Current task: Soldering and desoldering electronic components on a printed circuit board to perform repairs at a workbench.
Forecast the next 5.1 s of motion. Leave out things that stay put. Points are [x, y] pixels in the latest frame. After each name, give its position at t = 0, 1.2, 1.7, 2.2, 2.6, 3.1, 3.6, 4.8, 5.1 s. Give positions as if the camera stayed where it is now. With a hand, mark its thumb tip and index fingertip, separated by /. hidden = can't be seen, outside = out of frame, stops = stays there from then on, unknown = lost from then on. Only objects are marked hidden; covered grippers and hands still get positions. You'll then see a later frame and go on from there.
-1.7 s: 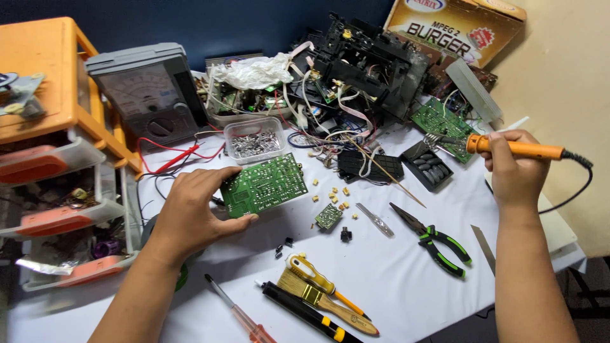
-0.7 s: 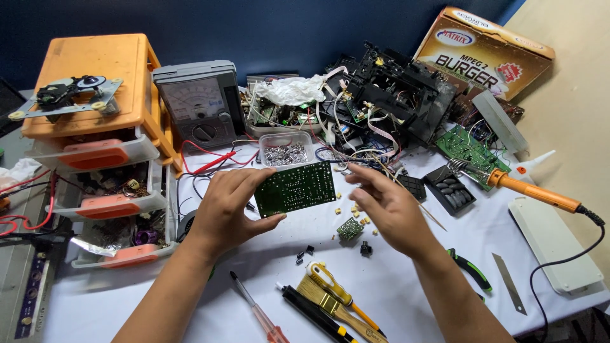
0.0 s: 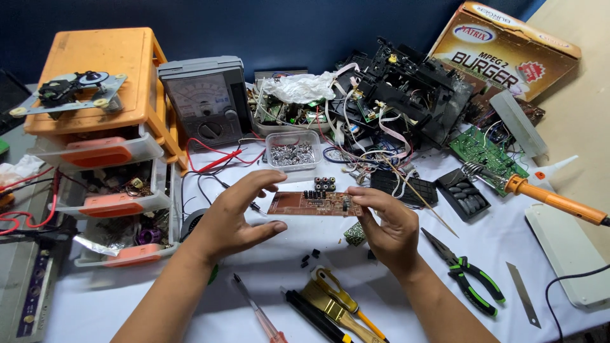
brown and green circuit board: [315, 203] [311, 210] [318, 216] [316, 217] [314, 221] [313, 220] [307, 208] [302, 205] [297, 205]
left hand: [288, 226]/[284, 176] [296, 237]/[299, 194] [302, 239]/[307, 204] [301, 242]/[306, 205] [302, 246]/[305, 205] [301, 244]/[302, 205] [295, 233]/[292, 192] [284, 231]/[276, 185] [286, 229]/[279, 182]
right hand: [354, 206]/[354, 201] [366, 205]/[362, 187] [330, 214]/[330, 210] [323, 212]/[319, 211] [319, 215]/[313, 214] [315, 214]/[312, 213] [355, 202]/[363, 175] [340, 215]/[343, 191] [336, 215]/[337, 191]

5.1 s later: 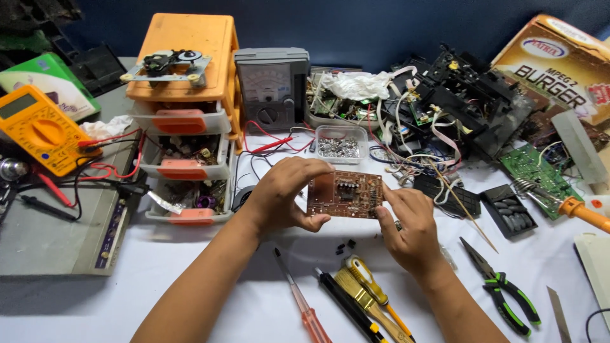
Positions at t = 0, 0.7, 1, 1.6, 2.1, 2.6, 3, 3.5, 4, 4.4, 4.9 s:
left hand: [334, 214]/[334, 169] [331, 214]/[335, 168] [331, 214]/[334, 167] [332, 212]/[334, 164] [335, 212]/[336, 167] [325, 217]/[334, 164] [329, 219]/[336, 168] [334, 214]/[342, 159] [325, 209]/[329, 159] [321, 215]/[327, 169] [322, 218]/[328, 166]
right hand: [379, 209]/[383, 187] [383, 208]/[381, 184] [381, 207]/[380, 182] [387, 207]/[385, 182] [389, 208]/[387, 182] [388, 210]/[387, 185] [389, 212]/[388, 187] [393, 209]/[394, 177] [367, 211]/[377, 158] [362, 220]/[374, 170] [363, 221]/[374, 173]

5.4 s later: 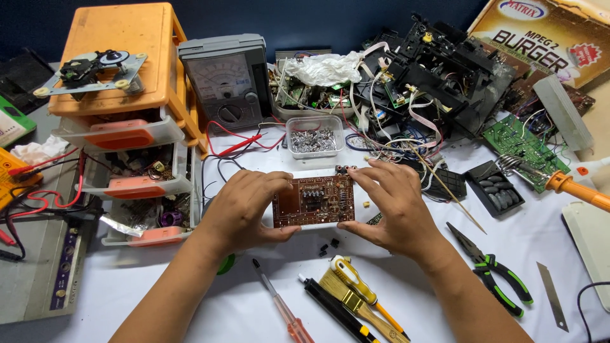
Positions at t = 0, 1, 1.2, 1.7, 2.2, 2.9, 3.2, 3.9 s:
left hand: [298, 225]/[294, 184] [299, 229]/[297, 172] [299, 229]/[295, 173] [297, 225]/[294, 167] [297, 226]/[294, 172] [297, 224]/[291, 171] [297, 225]/[291, 172] [297, 235]/[290, 188]
right hand: [341, 223]/[348, 171] [334, 230]/[345, 175] [335, 231]/[346, 175] [336, 227]/[346, 175] [333, 229]/[345, 177] [334, 225]/[345, 173] [333, 228]/[348, 175] [335, 231]/[339, 184]

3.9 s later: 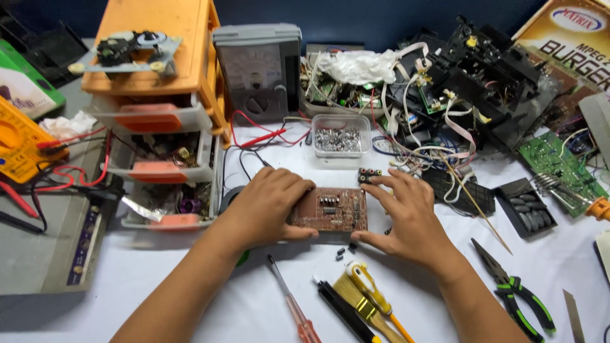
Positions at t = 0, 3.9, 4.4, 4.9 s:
left hand: [316, 235]/[311, 186] outside unknown

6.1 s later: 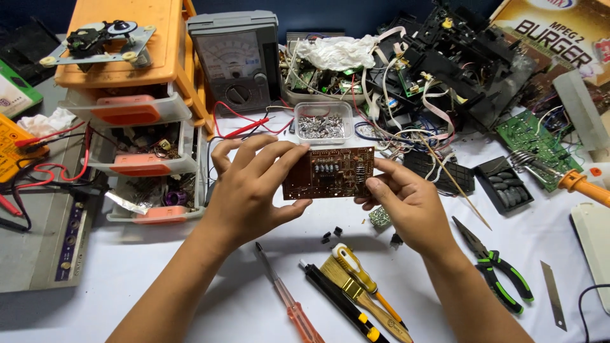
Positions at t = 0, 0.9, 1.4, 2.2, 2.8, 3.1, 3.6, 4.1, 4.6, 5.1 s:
brown and green circuit board: [328, 173] [324, 187] [318, 182] [319, 181] [301, 154] [313, 161] [321, 178] [318, 180] [328, 177] [360, 145]
left hand: [301, 197]/[305, 148] [308, 207]/[318, 177] [303, 205]/[311, 175] [303, 205]/[305, 164] [298, 197]/[250, 144] [308, 209]/[274, 163] [311, 222]/[300, 189] [303, 223]/[291, 185] [300, 233]/[284, 155] [285, 201]/[289, 167]
right hand: [373, 183]/[368, 159] [368, 194]/[362, 174] [370, 196]/[365, 172] [369, 199]/[365, 174] [385, 189]/[403, 151] [396, 178]/[418, 139] [360, 230]/[374, 156] [357, 224]/[364, 168] [362, 222]/[374, 165] [382, 194]/[416, 140]

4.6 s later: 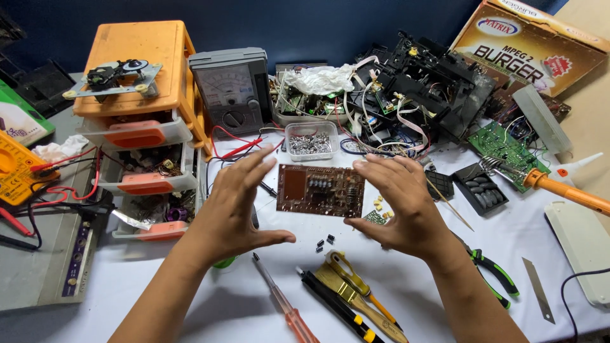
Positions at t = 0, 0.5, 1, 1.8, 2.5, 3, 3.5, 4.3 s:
brown and green circuit board: [320, 191] [350, 158] [347, 162] [326, 180] [317, 197] [312, 203] [311, 205] [291, 179]
left hand: [294, 234]/[277, 162] [280, 210]/[282, 179] [275, 196]/[276, 189] [270, 195]/[269, 158] [299, 213]/[304, 173] [304, 224]/[309, 181] [305, 226]/[311, 182] [296, 200]/[283, 166]
right hand: [348, 220]/[354, 168] [365, 196]/[389, 147] [360, 196]/[382, 149] [347, 215]/[370, 160] [341, 229]/[357, 174] [336, 232]/[345, 183] [333, 232]/[342, 179] [385, 190]/[376, 184]

